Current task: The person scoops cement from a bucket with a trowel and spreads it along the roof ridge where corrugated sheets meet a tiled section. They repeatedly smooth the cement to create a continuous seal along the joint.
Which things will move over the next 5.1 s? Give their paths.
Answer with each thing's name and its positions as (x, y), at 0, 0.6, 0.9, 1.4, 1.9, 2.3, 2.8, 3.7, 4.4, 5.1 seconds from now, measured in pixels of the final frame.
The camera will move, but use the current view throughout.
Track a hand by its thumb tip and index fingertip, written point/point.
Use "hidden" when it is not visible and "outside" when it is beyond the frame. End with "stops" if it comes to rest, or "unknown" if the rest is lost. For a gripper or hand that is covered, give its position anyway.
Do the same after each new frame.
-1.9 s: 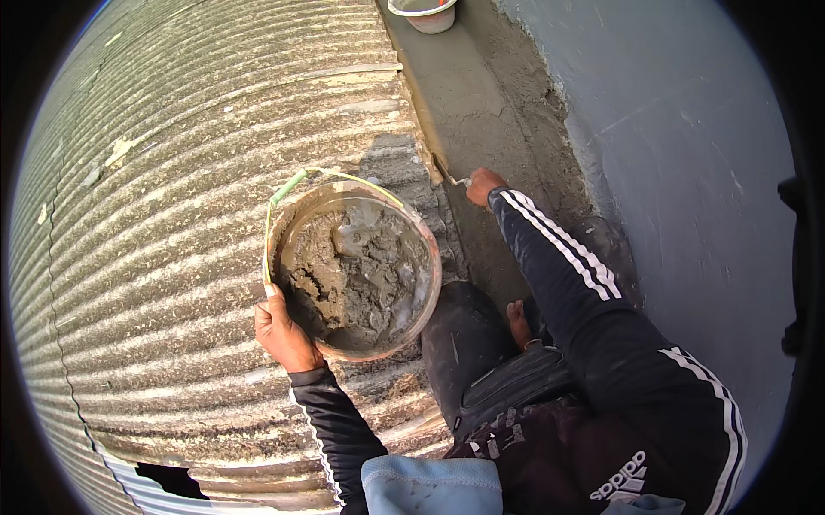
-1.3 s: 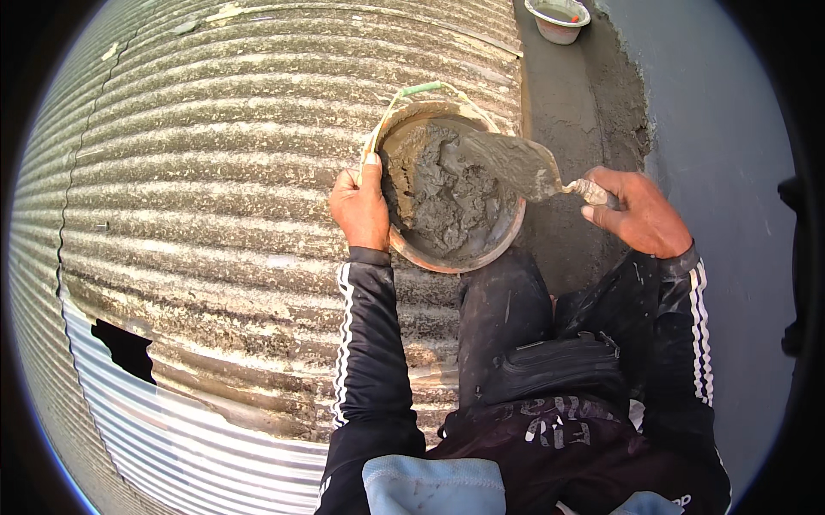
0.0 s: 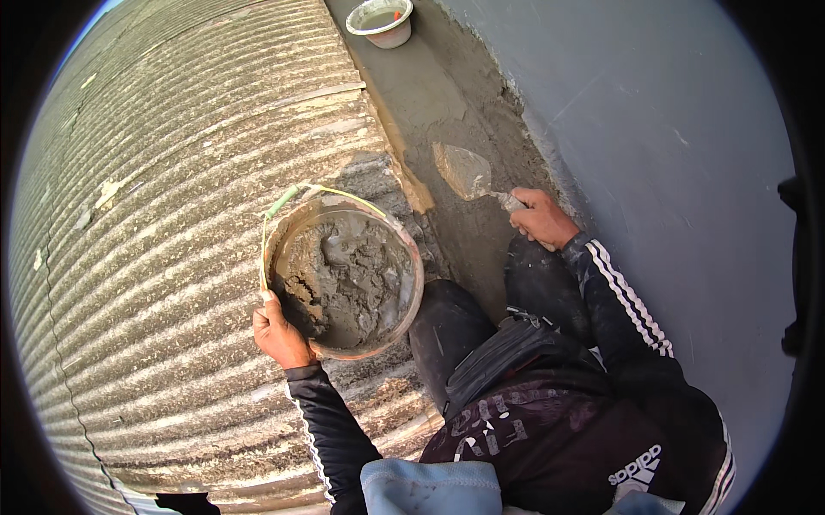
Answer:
round cement bucket with wire handle: (343, 277) (327, 321) (324, 331) (322, 336) (320, 336) (323, 328) (321, 337) (326, 323) (327, 329) (336, 298)
pointed metal trowel: (480, 184) (414, 192) (423, 197) (419, 180) (404, 160) (404, 160) (394, 145) (391, 133) (417, 139) (434, 176)
left hand: (262, 293)/(277, 320) (247, 337)/(255, 336) (247, 344)/(242, 350) (241, 354)/(238, 357) (242, 353)/(240, 355) (247, 341)/(242, 346) (248, 355)/(237, 356) (248, 337)/(252, 337) (249, 344)/(247, 346) (256, 319)/(269, 322)
right hand: (511, 218)/(511, 217) (433, 213)/(436, 205) (452, 214)/(452, 208) (438, 198)/(440, 196) (419, 176)/(423, 173) (421, 178)/(426, 173) (412, 160)/(415, 153) (412, 145)/(414, 141) (439, 151)/(438, 145) (463, 190)/(458, 181)

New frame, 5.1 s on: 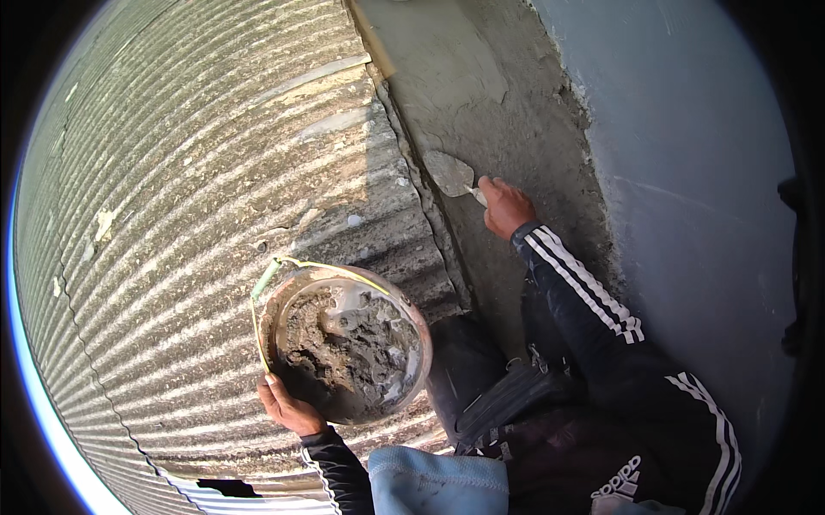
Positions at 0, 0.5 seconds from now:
pointed metal trowel: (460, 182) (425, 210)
left hand: (266, 378)/(280, 375) (271, 367)/(277, 353)
right hand: (495, 203)/(490, 191) (494, 230)/(485, 224)

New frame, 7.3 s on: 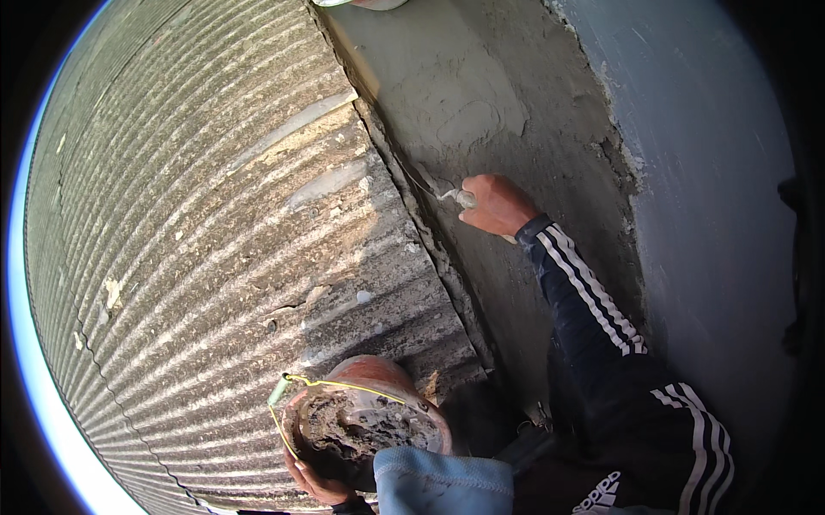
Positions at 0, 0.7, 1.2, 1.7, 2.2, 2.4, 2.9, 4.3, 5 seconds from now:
pointed metal trowel: (433, 192) (452, 189) (504, 259) (426, 469) (414, 456) (416, 459) (505, 262) (462, 261) (495, 267)
left hand: (298, 466)/(285, 445) (295, 459)/(285, 440) (296, 449)/(291, 429) (300, 430)/(306, 415) (300, 428)/(307, 415) (300, 430)/(304, 414) (296, 439)/(303, 421) (294, 449)/(301, 429) (295, 447)/(301, 429)
right hand: (467, 201)/(470, 193) (485, 208)/(484, 203) (537, 274)/(536, 264) (464, 478)/(464, 459) (439, 465)/(451, 442) (442, 466)/(461, 448) (540, 295)/(542, 291) (491, 288)/(495, 271) (527, 289)/(529, 271)

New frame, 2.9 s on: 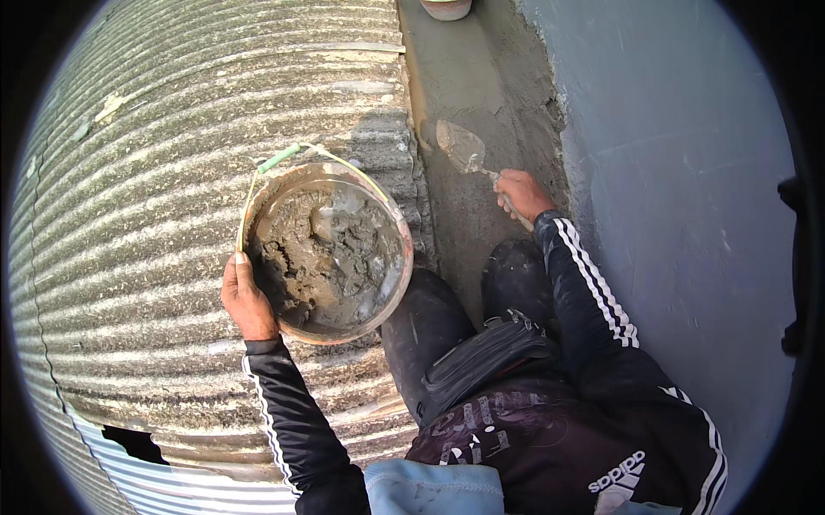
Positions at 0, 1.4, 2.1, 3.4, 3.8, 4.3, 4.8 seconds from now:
pointed metal trowel: (473, 160) (429, 181) (455, 191) (432, 217) (440, 220) (448, 180) (469, 237)
right hand: (495, 187)/(494, 195) (447, 207)/(451, 199) (476, 212)/(480, 203) (444, 243)/(451, 237) (450, 247)/(457, 243) (462, 208)/(466, 202) (489, 250)/(491, 248)

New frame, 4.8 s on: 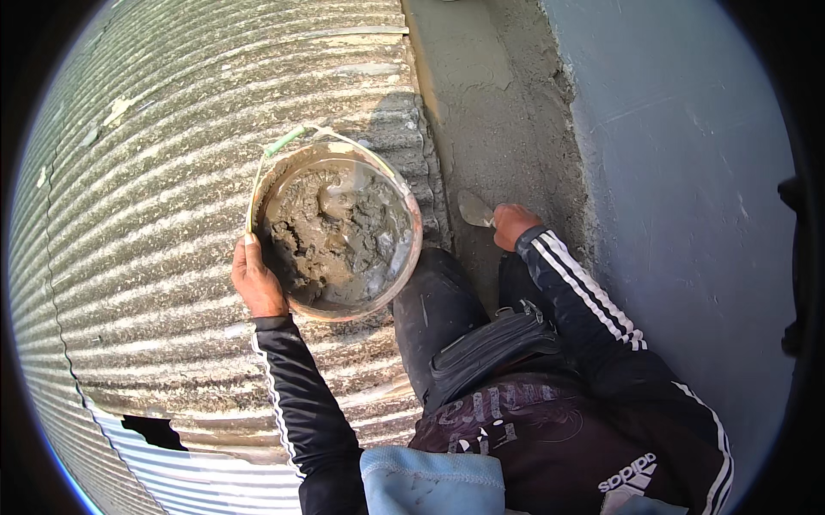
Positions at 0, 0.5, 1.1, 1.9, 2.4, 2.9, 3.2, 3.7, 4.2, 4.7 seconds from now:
round cement bucket with wire handle: (335, 232) (341, 226) (340, 229) (337, 236) (333, 246) (329, 256) (327, 260) (324, 264) (327, 260) (330, 259)
pointed metal trowel: (482, 214) (385, 264) (378, 269) (514, 126) (493, 144) (498, 118) (488, 123) (482, 113) (474, 91) (493, 81)
left hand: (247, 236)/(261, 226) (257, 226)/(272, 220) (258, 225)/(268, 222) (244, 246)/(259, 238) (239, 259)/(248, 252) (235, 267)/(244, 260) (233, 270)/(239, 265) (231, 275)/(234, 271) (234, 274)/(240, 268) (236, 272)/(243, 267)
right hand: (504, 226)/(505, 224) (433, 248)/(429, 219) (409, 253)/(425, 237) (522, 148)/(530, 149) (497, 167)/(505, 163) (495, 143)/(503, 145) (492, 142)/(498, 145) (488, 140)/(493, 139) (484, 111)/(489, 111) (494, 106)/(498, 108)

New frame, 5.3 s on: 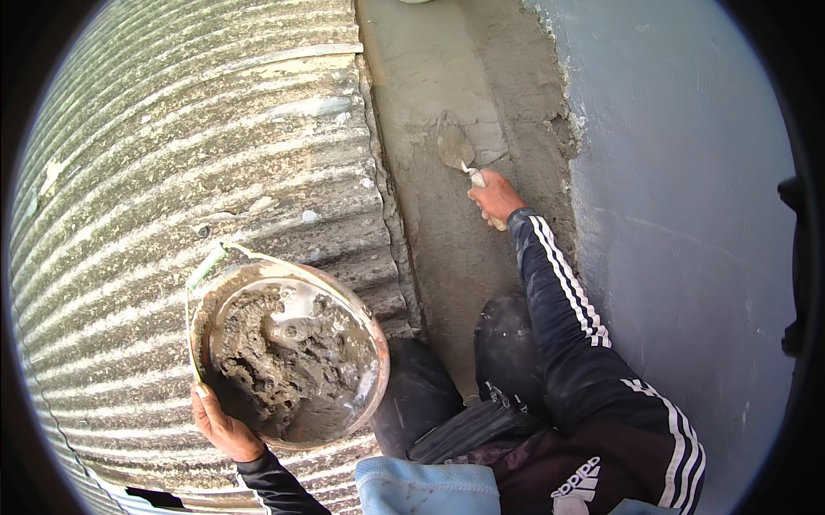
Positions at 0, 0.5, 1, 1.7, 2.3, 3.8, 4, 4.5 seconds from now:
pointed metal trowel: (460, 158) (469, 131) (449, 190) (457, 121) (458, 220) (468, 249) (496, 211) (463, 230)
left hand: (199, 390)/(205, 373) (199, 388)/(205, 370) (198, 388)/(203, 371) (198, 387)/(204, 370) (202, 375)/(208, 357) (200, 370)/(206, 345) (200, 370)/(205, 347) (196, 375)/(200, 353)
right hand: (473, 189)/(476, 188) (469, 163)/(474, 164) (469, 215)/(475, 211) (463, 148)/(468, 150) (486, 259)/(489, 247) (496, 289)/(493, 294) (505, 240)/(508, 240) (466, 263)/(478, 250)

